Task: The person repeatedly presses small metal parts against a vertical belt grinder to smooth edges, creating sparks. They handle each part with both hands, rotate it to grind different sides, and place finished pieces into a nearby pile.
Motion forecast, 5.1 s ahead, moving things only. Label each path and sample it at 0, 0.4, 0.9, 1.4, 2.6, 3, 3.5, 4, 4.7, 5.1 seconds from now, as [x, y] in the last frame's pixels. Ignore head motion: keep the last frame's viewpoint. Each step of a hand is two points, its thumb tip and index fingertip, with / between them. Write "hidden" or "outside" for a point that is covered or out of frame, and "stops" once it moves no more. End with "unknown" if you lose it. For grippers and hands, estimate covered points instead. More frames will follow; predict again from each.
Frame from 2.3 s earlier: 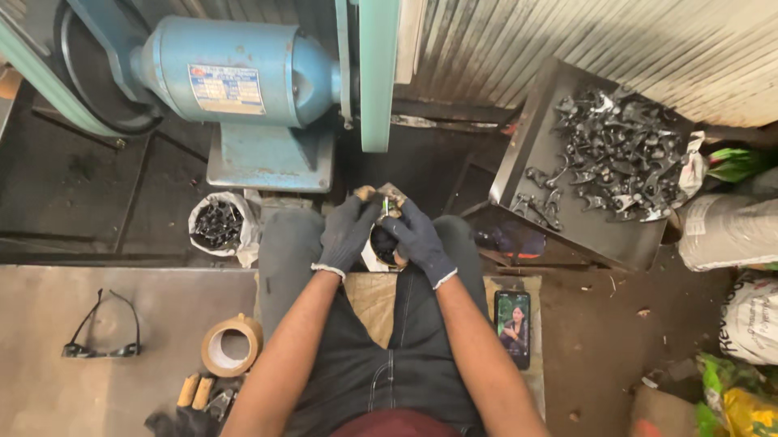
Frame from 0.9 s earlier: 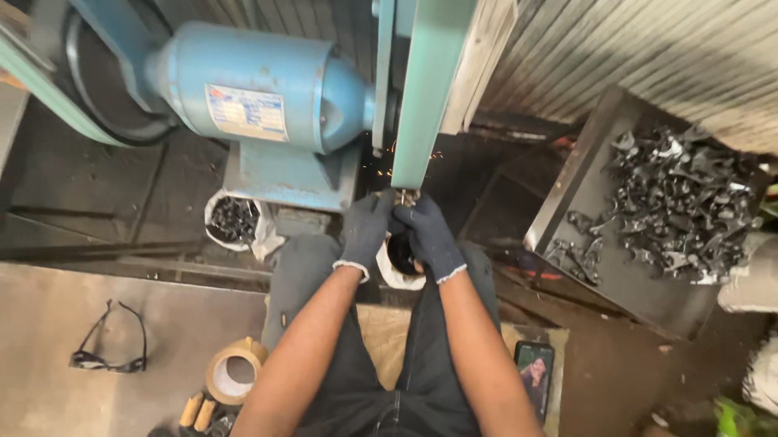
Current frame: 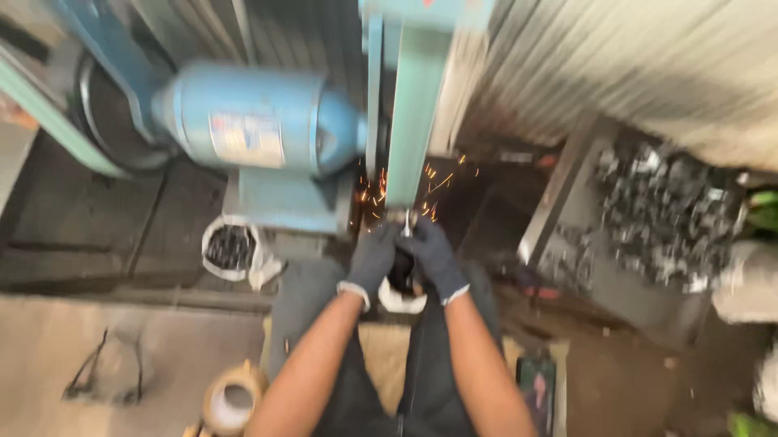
small dark forked metal part: [573, 236] [573, 236] [573, 236] [567, 215] [386, 219] [428, 237] [417, 217] [406, 234] [410, 217] [409, 233]
left hand: [397, 225]/[401, 224] [406, 235]/[399, 242] [401, 238]/[400, 243] [434, 281]/[438, 264] [375, 223]/[372, 229] [414, 240]/[403, 249] [410, 220]/[405, 222] [396, 232]/[392, 232] [406, 223]/[399, 230] [393, 239]/[387, 231]
right hand: [396, 239]/[393, 218] [417, 229]/[429, 210] [441, 224]/[446, 208] [555, 224]/[570, 212] [392, 228]/[385, 224] [428, 246]/[428, 236] [424, 225]/[417, 220] [409, 240]/[408, 238] [416, 227]/[412, 229] [411, 237]/[405, 237]

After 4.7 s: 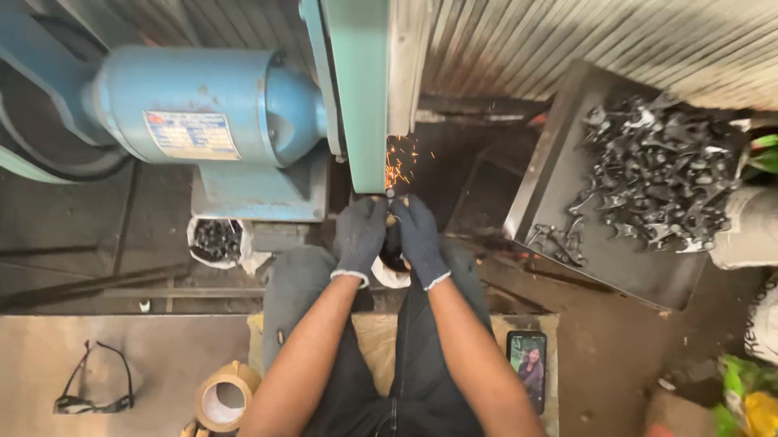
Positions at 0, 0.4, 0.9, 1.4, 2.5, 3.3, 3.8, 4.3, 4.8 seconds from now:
small dark forked metal part: [389, 197] [387, 217] [368, 198] [384, 195] [373, 218] [379, 204] [383, 231] [378, 196] [396, 216]
left hand: [386, 203]/[380, 210] [371, 222]/[366, 214] [363, 203]/[358, 212] [384, 200]/[383, 206] [369, 213]/[372, 217] [372, 208]/[369, 207] [375, 223]/[384, 229] [372, 202]/[378, 211] [385, 221]/[378, 229]
right hand: [397, 206]/[394, 207] [392, 218]/[386, 218] [378, 202]/[378, 206] [396, 191]/[394, 199] [372, 230]/[365, 211] [377, 217]/[371, 198] [381, 245]/[374, 212] [377, 207]/[370, 196] [401, 215]/[407, 193]

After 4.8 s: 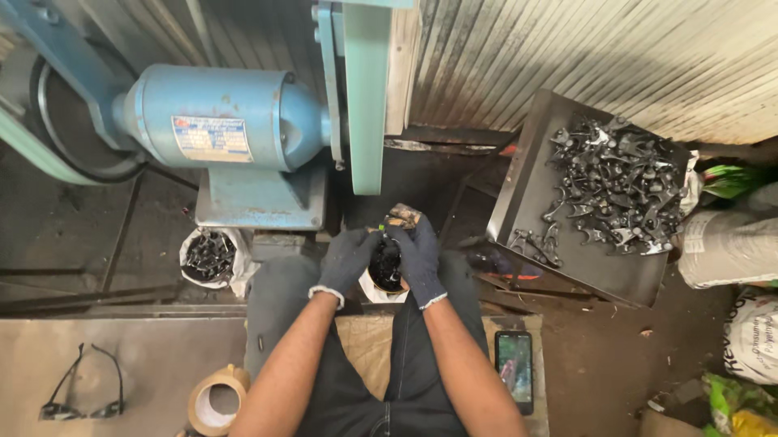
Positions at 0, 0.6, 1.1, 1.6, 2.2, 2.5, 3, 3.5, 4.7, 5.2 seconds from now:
small dark forked metal part: [554, 209] [554, 209] [475, 221] [386, 234] [365, 210] [412, 219] [384, 206] [381, 226] [378, 224] [364, 208]
left hand: [378, 230]/[371, 240] [374, 238]/[371, 239] [413, 265]/[405, 259] [379, 246]/[365, 222] [364, 221]/[361, 221] [393, 223]/[392, 217] [378, 211]/[373, 219] [376, 226]/[366, 226] [362, 223]/[361, 222] [362, 216]/[357, 223]
right hand: [394, 224]/[399, 205] [420, 212]/[427, 200] [530, 201]/[551, 198] [392, 245]/[388, 238] [374, 222]/[371, 220] [412, 231]/[409, 225] [391, 214]/[385, 212] [387, 235]/[388, 231] [384, 230]/[382, 231] [376, 214]/[375, 216]

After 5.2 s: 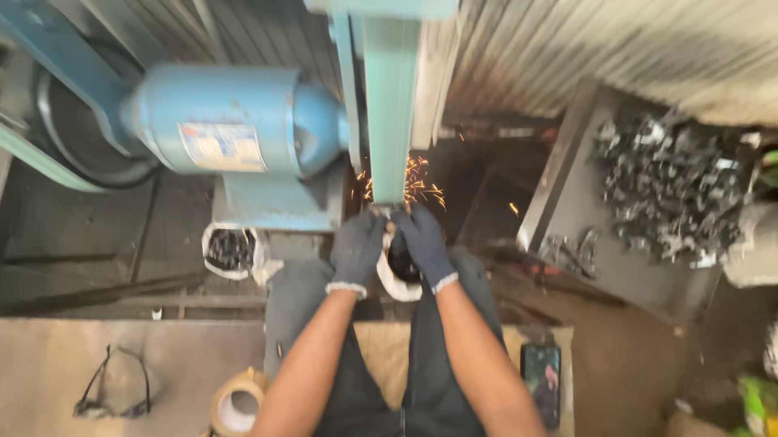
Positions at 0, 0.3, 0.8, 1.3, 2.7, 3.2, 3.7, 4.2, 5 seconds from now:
small dark forked metal part: [385, 210] [409, 212] [424, 209] [406, 249] [395, 213] [389, 209] [408, 222] [411, 199] hidden
small dark forked metal part: [587, 245] [587, 245] [587, 245] [587, 245] [587, 245] [587, 245] [587, 245] [587, 245] [499, 211]
left hand: [382, 215]/[377, 221] [396, 217]/[391, 221] [411, 217]/[406, 218] [397, 248]/[404, 247] [385, 214]/[379, 213] [383, 219]/[392, 219] [399, 231]/[392, 241] [400, 219]/[407, 209] [434, 250]/[434, 222]
right hand: [397, 213]/[396, 215] [413, 214]/[409, 216] [424, 222]/[427, 206] [402, 268]/[396, 234] [391, 232]/[385, 210] [388, 214]/[382, 211] [410, 228]/[415, 208] [413, 186]/[413, 175] [499, 222]/[510, 209]

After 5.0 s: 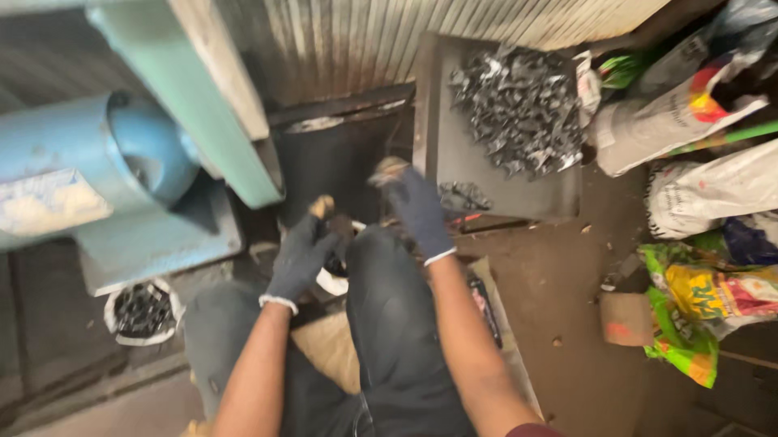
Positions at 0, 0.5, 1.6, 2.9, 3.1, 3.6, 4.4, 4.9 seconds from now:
small dark forked metal part: [384, 177] [308, 232] [286, 217] [280, 214] [294, 211] [301, 220] [290, 210] [299, 198]
left hand: [336, 234]/[330, 208] [300, 243]/[284, 227] [281, 223]/[278, 224] [274, 218]/[279, 229] [289, 216]/[292, 229] [291, 236]/[284, 227] [285, 220]/[282, 224] [308, 211]/[305, 210]
right hand: [391, 188]/[397, 173] [318, 237]/[312, 234] [302, 220]/[295, 218] [295, 221]/[292, 223] [306, 216]/[304, 219] [309, 223]/[306, 225] [304, 213]/[301, 213] [313, 194]/[312, 194]

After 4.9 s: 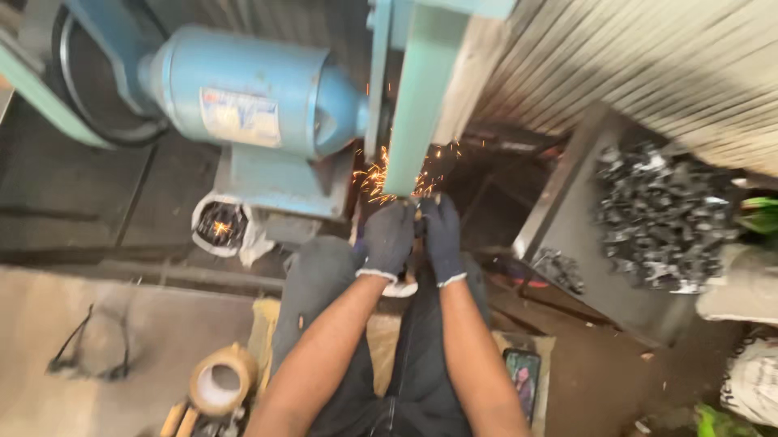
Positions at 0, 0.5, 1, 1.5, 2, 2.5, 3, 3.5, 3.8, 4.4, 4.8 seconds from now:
small dark forked metal part: [416, 202] [401, 234] [391, 214] [404, 220] [402, 205] [392, 206] [406, 237] [398, 239] [393, 215] [404, 224] [413, 202]
left hand: [412, 213]/[408, 211] [394, 233]/[391, 225] [386, 216]/[387, 224] [389, 225]/[387, 226] [389, 207]/[387, 209] [381, 212]/[384, 218] [400, 228]/[403, 224] [391, 232]/[399, 240] [381, 223]/[386, 228] [397, 231]/[394, 230] [407, 220]/[411, 219]
right hand: [426, 202]/[424, 201] [395, 250]/[403, 222] [385, 222]/[381, 209] [395, 232]/[392, 208] [392, 221]/[389, 203] [384, 221]/[380, 209] [390, 256]/[393, 217] [386, 258]/[388, 228] [386, 229]/[380, 216] [407, 233]/[409, 215] [421, 193]/[423, 184]

